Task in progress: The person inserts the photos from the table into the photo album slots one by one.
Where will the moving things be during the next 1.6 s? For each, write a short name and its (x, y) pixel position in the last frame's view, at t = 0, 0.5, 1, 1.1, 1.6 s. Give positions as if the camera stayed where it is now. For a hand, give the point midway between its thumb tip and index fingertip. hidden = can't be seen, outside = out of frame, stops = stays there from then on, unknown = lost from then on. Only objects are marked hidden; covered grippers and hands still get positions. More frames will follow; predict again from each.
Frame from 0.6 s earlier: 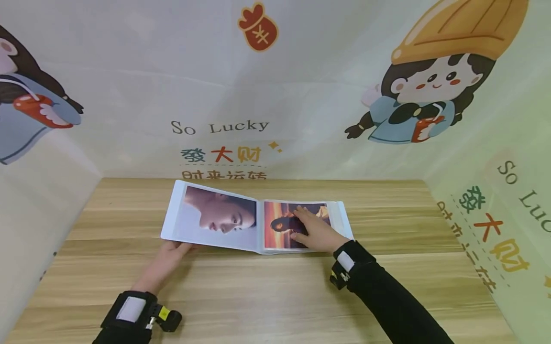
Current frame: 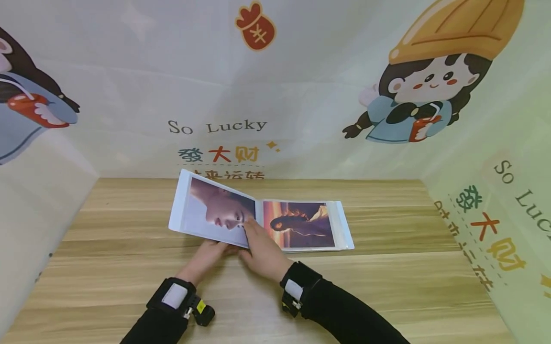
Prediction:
light blue photo album: (260, 222) (289, 219) (303, 212) (306, 213) hidden
left hand: (233, 226) (250, 220) (263, 230) (264, 232) unknown
right hand: (241, 230) (252, 222) (278, 221) (292, 216) unknown

